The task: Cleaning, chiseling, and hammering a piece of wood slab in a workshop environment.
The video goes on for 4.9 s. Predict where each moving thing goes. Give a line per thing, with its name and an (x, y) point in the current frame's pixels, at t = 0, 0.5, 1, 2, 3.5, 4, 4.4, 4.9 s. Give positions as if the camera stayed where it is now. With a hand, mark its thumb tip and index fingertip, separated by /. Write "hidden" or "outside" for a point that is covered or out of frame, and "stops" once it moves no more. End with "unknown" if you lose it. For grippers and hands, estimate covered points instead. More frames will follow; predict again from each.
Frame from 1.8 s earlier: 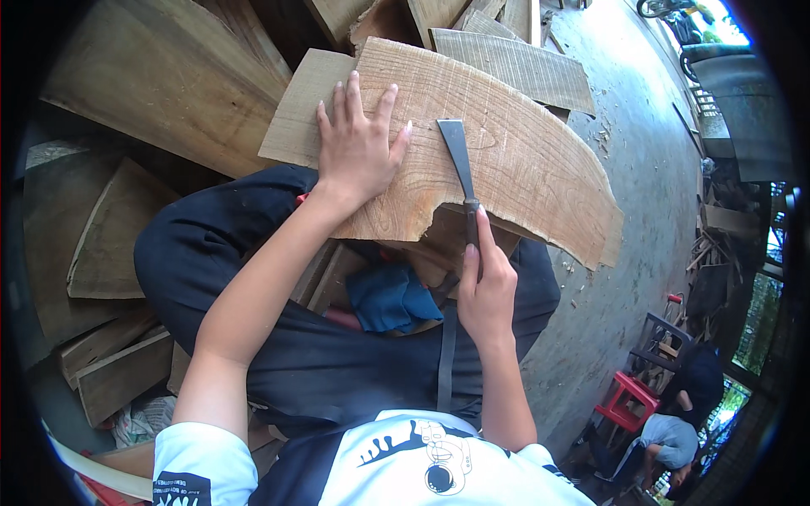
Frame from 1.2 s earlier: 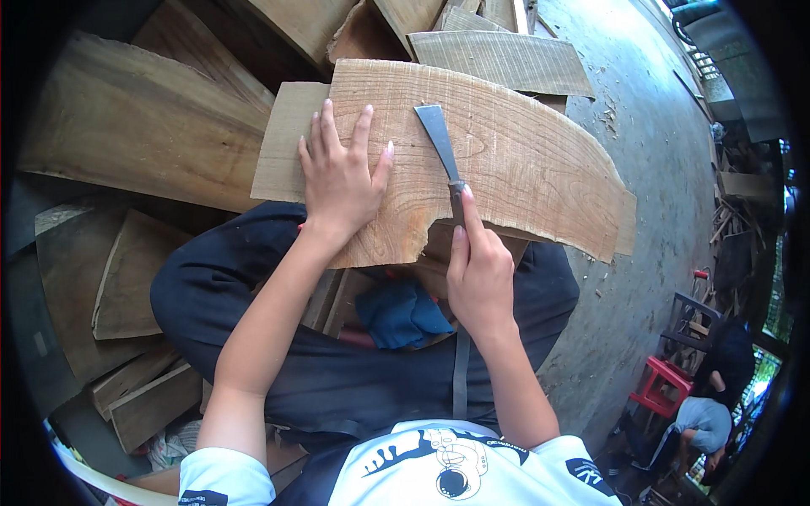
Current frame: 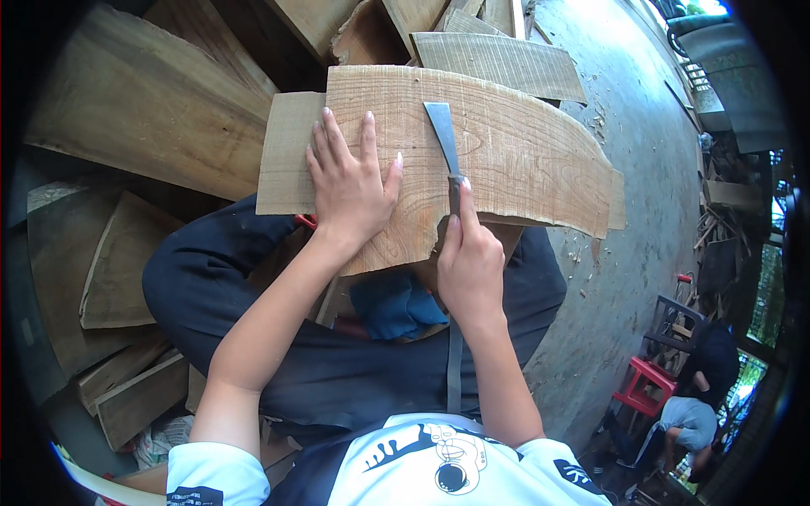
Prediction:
wide chisel with wooden handle: (454, 175) (452, 140) (449, 121) (441, 131) (469, 227) (397, 180) (398, 176) (385, 152)
left hand: (394, 160)/(363, 113) (394, 158)/(364, 111) (399, 158)/(367, 112) (399, 155)/(367, 109) (388, 146)/(363, 111) (336, 125)/(323, 96) (340, 125)/(323, 96) unknown
right hand: (451, 222)/(468, 182) (449, 184)/(464, 149) (446, 163)/(462, 131) (448, 166)/(459, 140) (482, 276)/(490, 239) (401, 254)/(424, 202) (406, 245)/(419, 197) (394, 216)/(408, 168)

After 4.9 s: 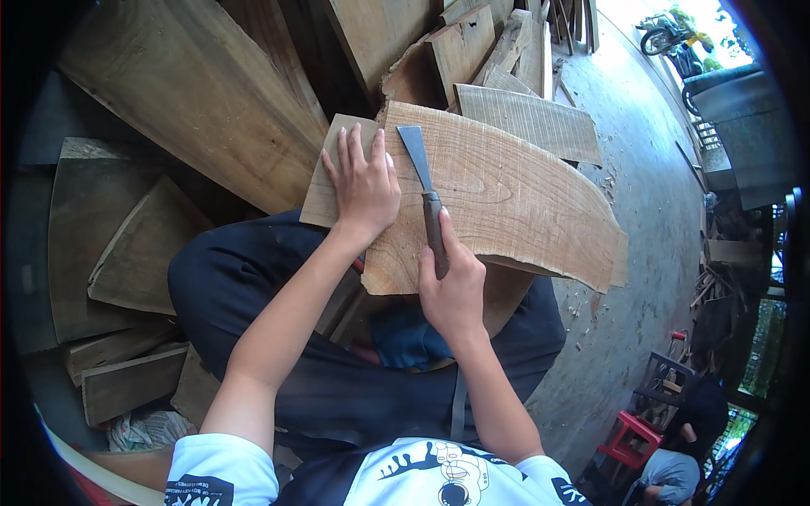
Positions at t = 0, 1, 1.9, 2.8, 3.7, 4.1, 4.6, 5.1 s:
wide chisel with wooden handle: (429, 194) (421, 186) (427, 204) (489, 257) (484, 228) (480, 211) (484, 216) (483, 224)
curved notched wood slab: (480, 195) (482, 199) (480, 195) (480, 195) (494, 201) (492, 196) (498, 199) (500, 199)
right hand: (429, 252)/(447, 211) (415, 245)/(436, 207) (422, 267)/(448, 224) (468, 318)/(496, 279) (461, 286)/(493, 246) (460, 271)/(488, 232) (460, 274)/(492, 234) (461, 280)/(491, 240)

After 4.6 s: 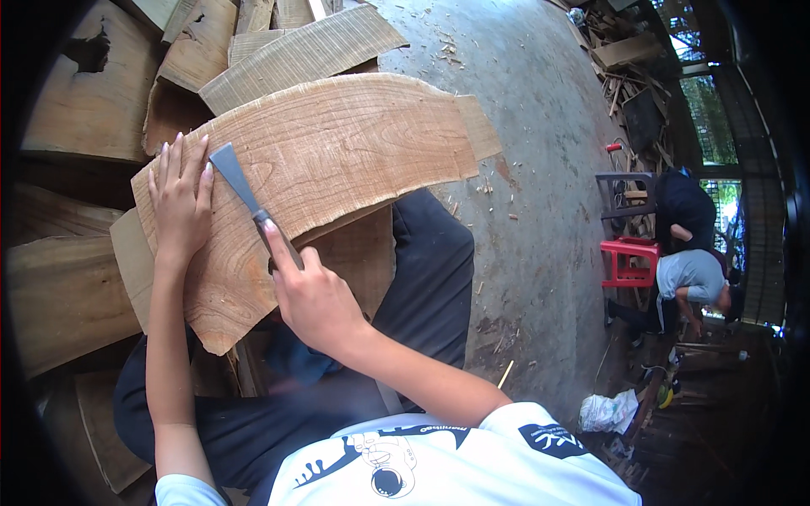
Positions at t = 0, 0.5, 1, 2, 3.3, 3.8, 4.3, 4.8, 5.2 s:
wide chisel with wooden handle: (258, 213) (263, 220) (253, 198) (274, 225) (297, 206) (315, 200) (315, 240) (320, 256) (321, 197)
curved notched wood slab: (297, 162) (296, 161) (296, 161) (298, 165) (260, 186) stops
right hand: (278, 281)/(276, 223) (284, 285)/(281, 228) (274, 265)/(272, 208) (294, 286)/(291, 231) (313, 262)/(315, 209) (333, 254)/(335, 204) (330, 289)/(336, 245) (330, 277)/(334, 230) (348, 242)/(334, 227)

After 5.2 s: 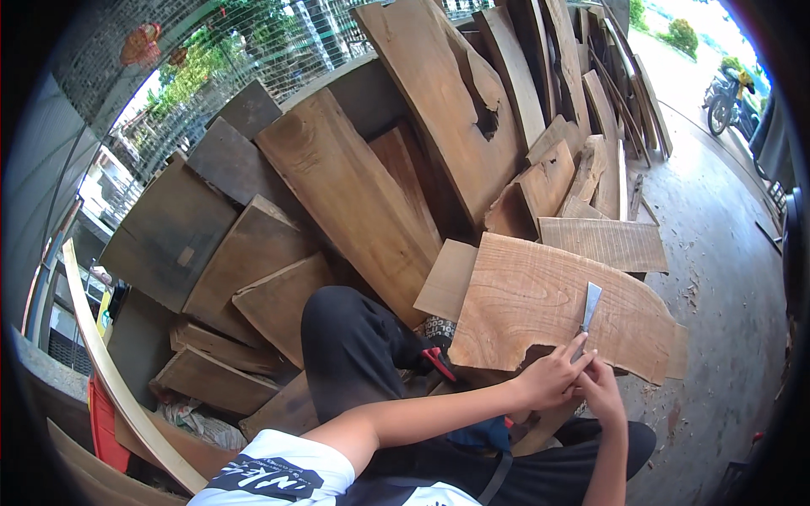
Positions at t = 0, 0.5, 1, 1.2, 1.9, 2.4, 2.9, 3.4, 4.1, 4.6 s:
wide chisel with wooden handle: (583, 334) (608, 298) (614, 321) (612, 328) (614, 322) (622, 312) (624, 334) (635, 324) (646, 340) (656, 343)
curved notched wood slab: (554, 301) (564, 300) (567, 308) (567, 307) (567, 306) (568, 302) (570, 309) stops
left hand: (571, 386)/(592, 347) (600, 351)/(605, 344) (608, 383)/(609, 374) (604, 393)/(607, 382) (602, 383)/(604, 373) (612, 372)/(614, 362) (609, 396)/(612, 387) (619, 383)/(621, 374) (627, 404)/(630, 394) (637, 402)/(640, 394)
right hand: (576, 370)/(574, 358) (633, 311)/(646, 295) (632, 313)/(646, 297) unknown

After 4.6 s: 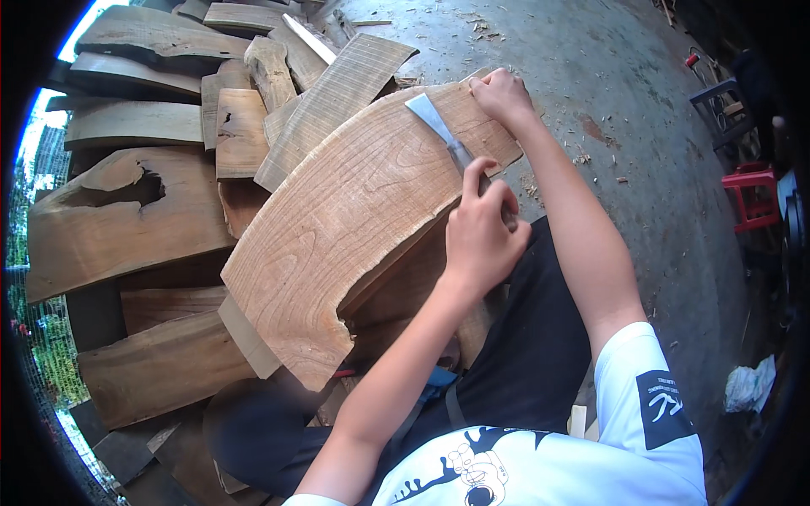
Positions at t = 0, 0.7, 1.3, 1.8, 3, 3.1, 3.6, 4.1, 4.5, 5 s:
wide chisel with wooden handle: (456, 145) (487, 153) (395, 217) (283, 263) (392, 165) (377, 178) (383, 159) (355, 174) (345, 193) (345, 183)
curved notched wood slab: (354, 206) (355, 207) (351, 218) (290, 266) (342, 233) (338, 236) (340, 232) (338, 232) (335, 234) (333, 242)
left hand: (514, 222)/(505, 212) (535, 233)/(529, 221) (416, 307)/(420, 290) (264, 295)/(232, 218) (266, 255)/(242, 232) (266, 256)/(242, 233) (267, 253)/(242, 229) (260, 257)/(241, 233) stops
right hand: (471, 80)/(474, 86) (484, 62)/(491, 81) (438, 85)/(443, 80) (286, 263)/(257, 226) (407, 80)/(414, 90) (395, 85)/(404, 94) (384, 63)/(394, 70) (344, 77)/(357, 77) (342, 100)/(353, 101) (325, 96)/(338, 93)

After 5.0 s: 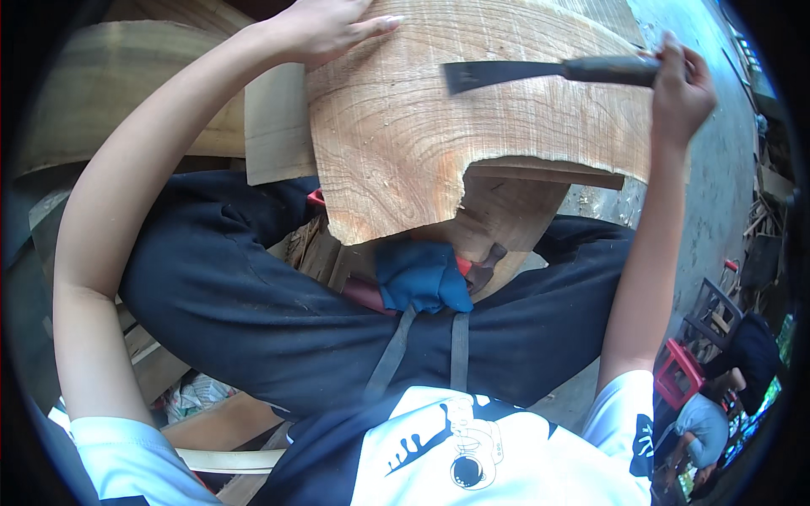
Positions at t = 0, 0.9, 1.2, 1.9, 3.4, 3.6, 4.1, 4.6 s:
wide chisel with wooden handle: (564, 68) (505, 64) (553, 69) (510, 77) (510, 246) (442, 231) (458, 223) (458, 223)
curved notched wood slab: (475, 86) (473, 86) (477, 84) (474, 89) (484, 83) (461, 67) (474, 78) (478, 76)
blue cloth: (421, 277) (421, 277) (421, 277) (421, 277) (421, 277) (421, 277) (409, 272) (459, 313)
left hand: (399, 29)/outside (400, 25)/outside (407, 28)/outside (403, 24)/outside (361, 16)/outside (381, 9)/outside (352, 7)/outside (336, 8)/(311, 6)
right hand: (665, 35)/(658, 39) (615, 23)/(616, 31) (648, 31)/(648, 39) (604, 23)/(605, 31) (562, 225)/(570, 241) (519, 219)/(525, 230) (420, 305)/(404, 273) (492, 295)/(477, 280)

